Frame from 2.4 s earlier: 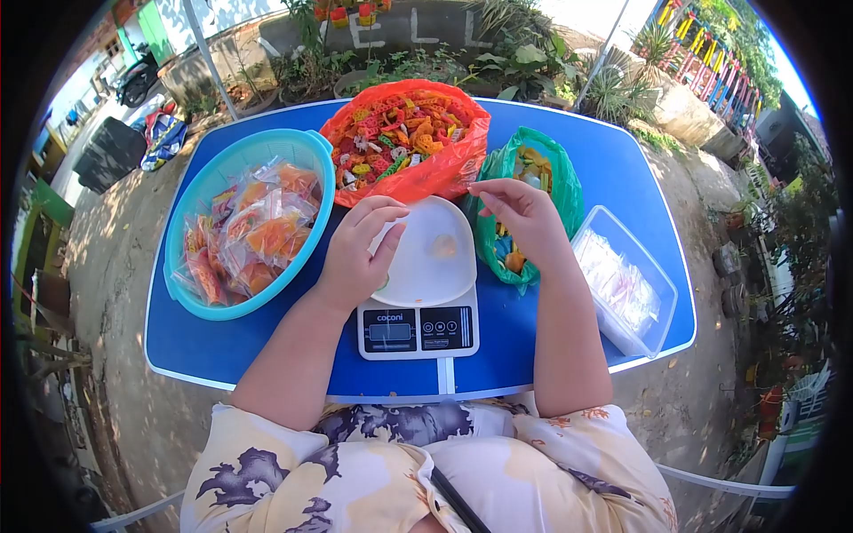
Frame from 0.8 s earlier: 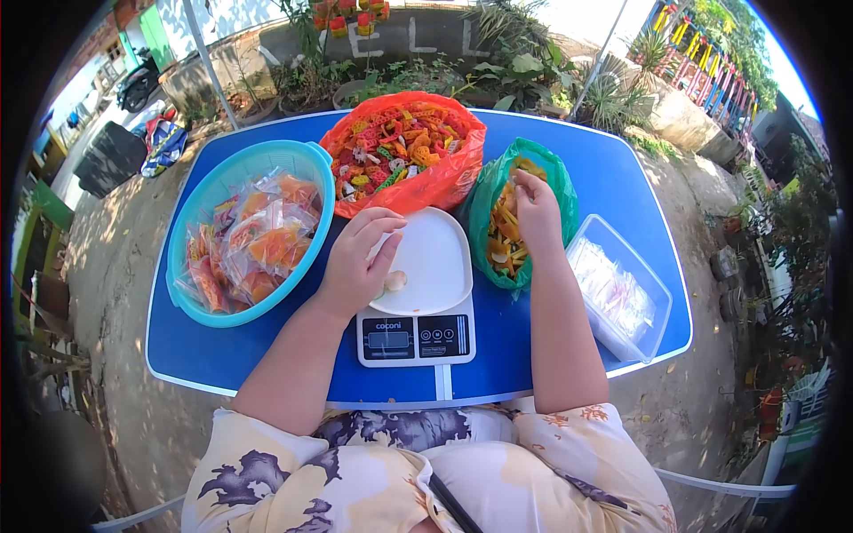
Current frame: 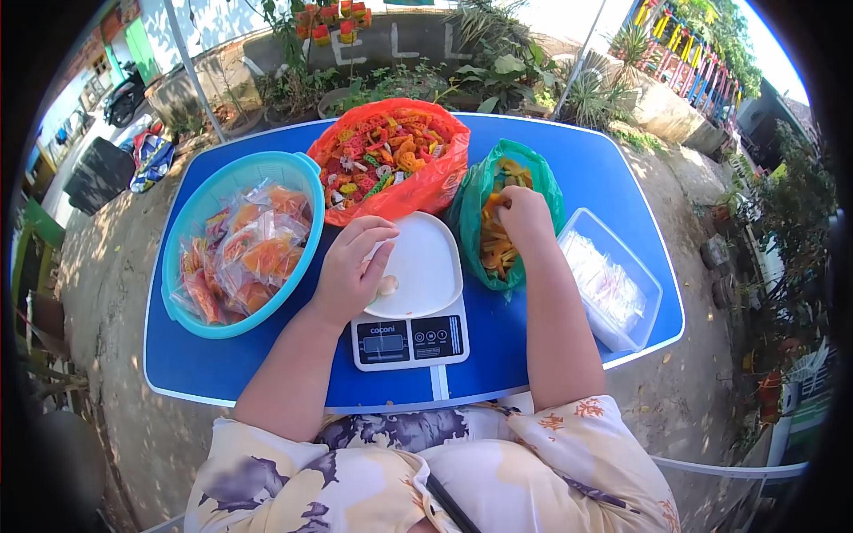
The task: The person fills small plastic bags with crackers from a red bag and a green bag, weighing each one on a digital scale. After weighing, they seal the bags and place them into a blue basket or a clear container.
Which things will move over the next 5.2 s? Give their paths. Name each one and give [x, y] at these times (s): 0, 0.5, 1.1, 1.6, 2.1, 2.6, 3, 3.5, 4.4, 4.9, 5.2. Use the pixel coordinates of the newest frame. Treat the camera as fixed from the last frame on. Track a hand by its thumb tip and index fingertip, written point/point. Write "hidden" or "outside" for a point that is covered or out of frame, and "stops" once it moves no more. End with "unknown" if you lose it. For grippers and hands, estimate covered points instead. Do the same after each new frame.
pink-rimmed round cracker: hidden hidden hidden hidden [441, 232] [370, 268] stops
cream round cracker: hidden hidden hidden hidden hidden hidden hidden [482, 245] [402, 301] stops
right hand: [500, 208]/[502, 196] [512, 231]/[517, 223] [500, 255]/[494, 246] [496, 227]/[499, 226] [449, 232]/[456, 230] [414, 256]/[417, 242] [451, 219]/[457, 205] [483, 248]/[489, 243] [499, 191]/[494, 186] [483, 183]/[483, 177] [492, 209]/[492, 205]

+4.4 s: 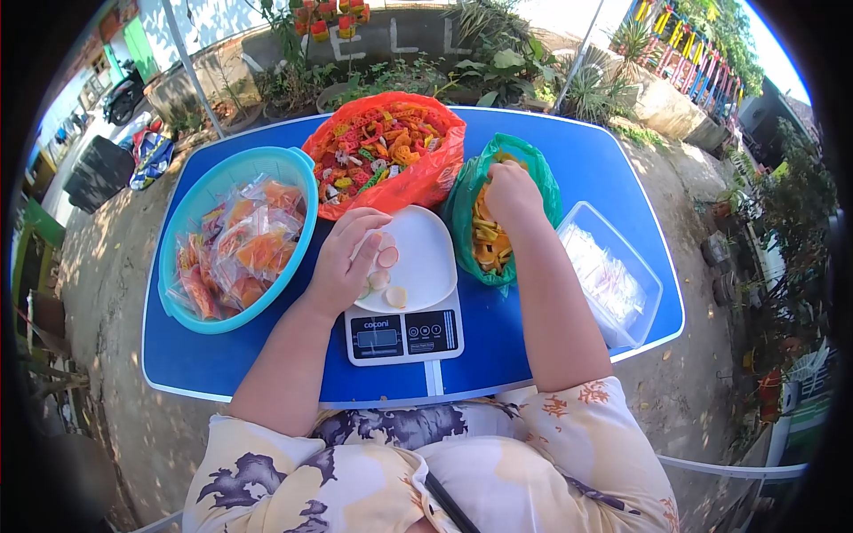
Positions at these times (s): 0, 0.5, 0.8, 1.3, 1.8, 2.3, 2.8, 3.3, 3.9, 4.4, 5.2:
yellow round cracker: hidden hidden hidden hidden hidden hidden hidden [439, 218] [368, 224] [368, 228] [378, 234]
left hand: [379, 234]/[386, 223] [433, 199]/[429, 169] [458, 228]/[475, 211] [448, 218]/[440, 214] [459, 208]/[452, 187] [478, 217]/[474, 189] [477, 221]/[473, 193] [435, 232]/[432, 211] [364, 231]/[365, 225] [364, 234]/[363, 224] [375, 240]/[374, 226]
right hand: [495, 185]/[491, 180] [479, 176]/[480, 171] [488, 203]/[488, 199] [500, 188]/[501, 177] [487, 185]/[486, 180] [502, 217]/[511, 211] [505, 233]/[508, 231] [441, 236]/[446, 232] [430, 199]/[424, 198] [401, 271]/[375, 265] [405, 231]/[401, 208]

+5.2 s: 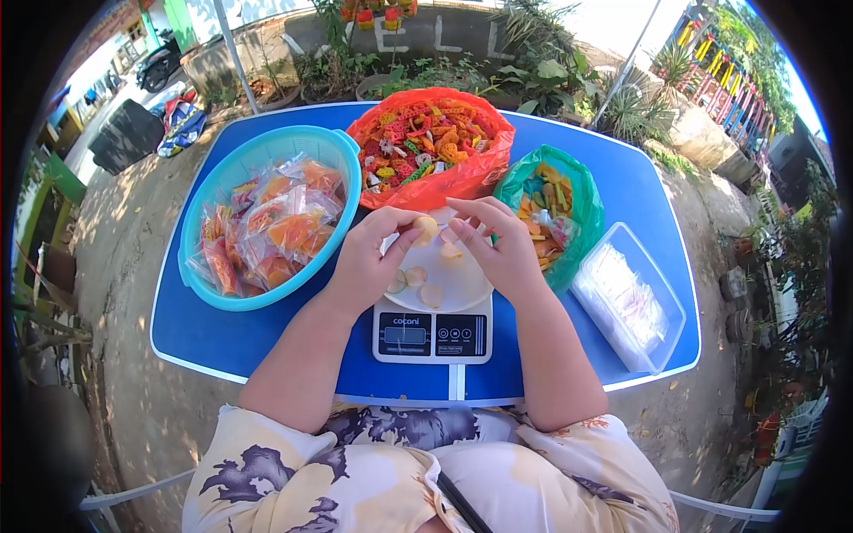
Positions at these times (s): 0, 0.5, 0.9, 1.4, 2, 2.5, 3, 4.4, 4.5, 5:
yellow round cracker: [425, 229] [424, 230] [451, 241] [451, 241] [451, 241] hidden hidden hidden hidden hidden
left hand: [418, 235]/[419, 220] [416, 235]/[415, 209] [413, 232]/[412, 197] [413, 232]/[416, 199] [410, 231]/[418, 203] [408, 226]/[417, 198] [402, 223]/[414, 196] [396, 224]/[412, 199] [397, 225]/[414, 201] [400, 237]/[417, 210]
right hand: [450, 230]/[449, 206] [447, 233]/[451, 222] [495, 212]/[498, 205] [549, 237]/[548, 232] [532, 198]/[532, 186] [413, 279]/[429, 216] [431, 263]/[420, 248] [411, 279]/[404, 263] [415, 275]/[409, 259] [462, 271]/[465, 249]

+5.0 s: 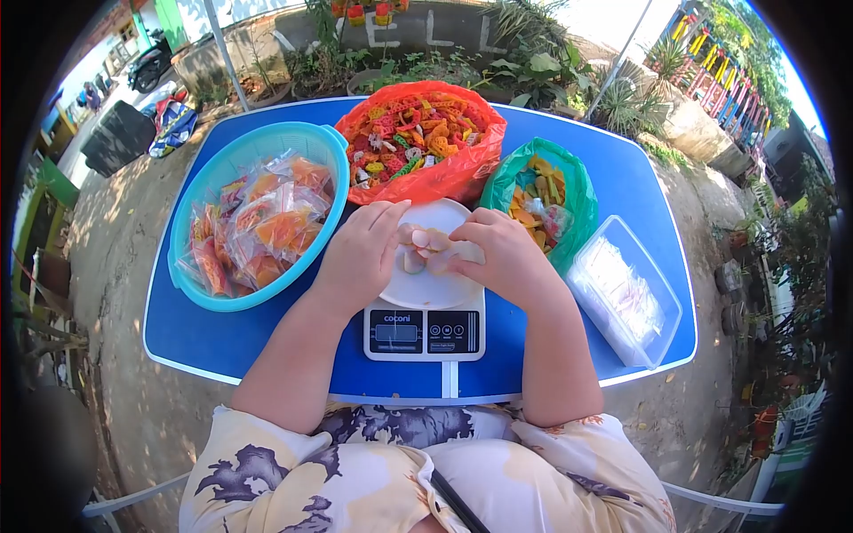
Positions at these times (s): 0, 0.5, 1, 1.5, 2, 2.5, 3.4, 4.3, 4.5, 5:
small clear plastic bag: hidden hidden hidden hidden hidden hidden hidden hidden [625, 261] [658, 234]
left hand: [389, 232]/[405, 205] [392, 244]/[402, 226] [392, 247]/[401, 228] [386, 235]/[395, 212] [405, 234]/[415, 206] [403, 236]/[405, 195] [541, 263]/[565, 214] [604, 286]/[617, 254] [607, 273]/[611, 260] [632, 274]/[633, 229]
right hand: [453, 266]/[456, 244] [452, 259]/[456, 245] [415, 262]/[410, 233] [419, 263]/[410, 239] [439, 240]/[436, 211] [439, 271]/[429, 238] [619, 271]/[622, 248] [624, 281]/[625, 279] [640, 266]/[639, 267] [682, 238]/[677, 236]

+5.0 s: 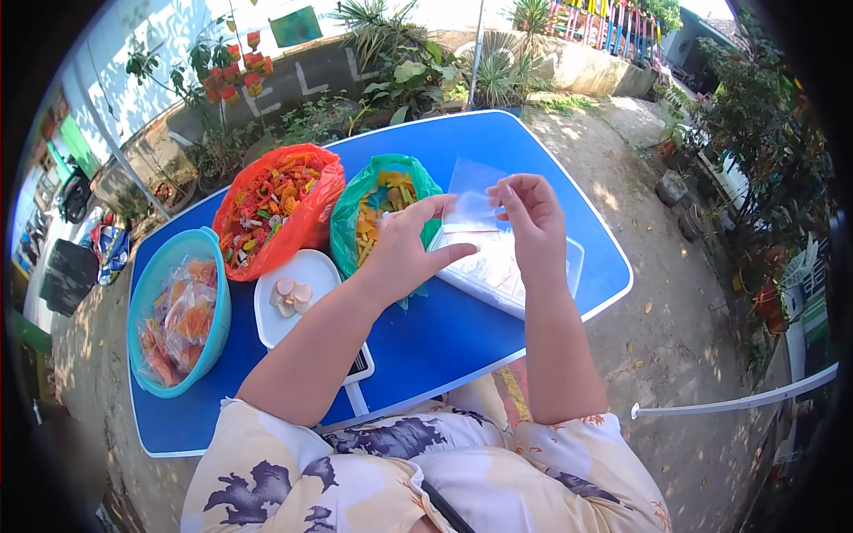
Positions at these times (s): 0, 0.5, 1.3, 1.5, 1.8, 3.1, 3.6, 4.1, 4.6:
small clear plastic bag: [475, 195] [287, 243] [268, 276] [267, 272] [262, 281] [257, 288] stops
left hand: [466, 245]/[454, 202] [280, 271]/[284, 259] [267, 295]/[231, 253] [268, 299]/[231, 254] [266, 304]/[233, 260] [269, 292]/[248, 265] [267, 289]/[243, 262] [280, 296]/[252, 263] [277, 294]/[248, 262]
right hand: [503, 185]/[501, 185] [305, 227]/[314, 211] [283, 275]/[279, 269] [287, 273]/[279, 269] [287, 281]/[265, 271] [263, 304]/[259, 284] [297, 303]/[296, 290] [292, 256]/[288, 249] [295, 269]/[293, 260]

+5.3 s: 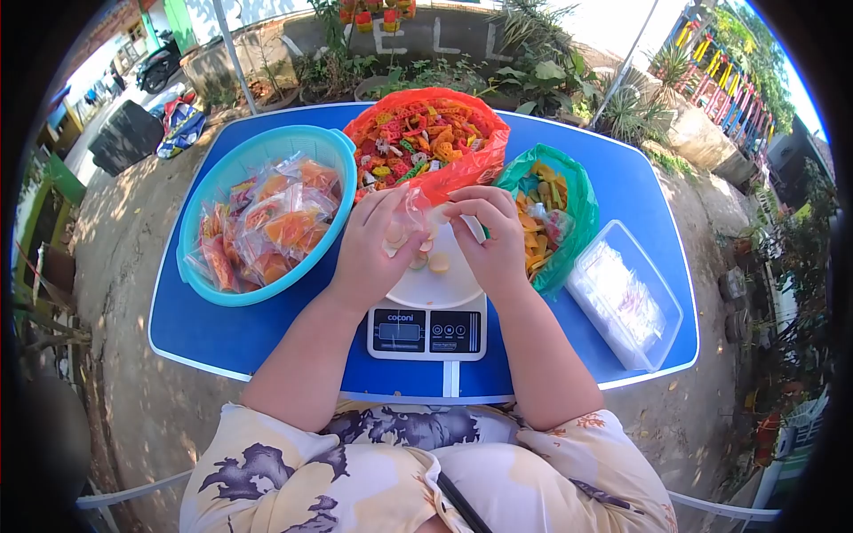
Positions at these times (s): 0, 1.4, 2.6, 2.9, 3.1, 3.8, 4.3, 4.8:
left hand: [424, 237]/[407, 189] [422, 238]/[405, 187] [423, 235]/[409, 191] [432, 250]/[425, 201] [426, 241]/[415, 193] [429, 242]/[416, 195] [420, 232]/[405, 186] [418, 232]/[404, 185]
right hand: [455, 217]/[451, 210] [457, 213]/[456, 208] [452, 215]/[454, 211] [440, 227]/[438, 217] [445, 221]/[442, 209] [456, 208]/[458, 199] [437, 231]/[441, 219] [424, 269]/[424, 247]

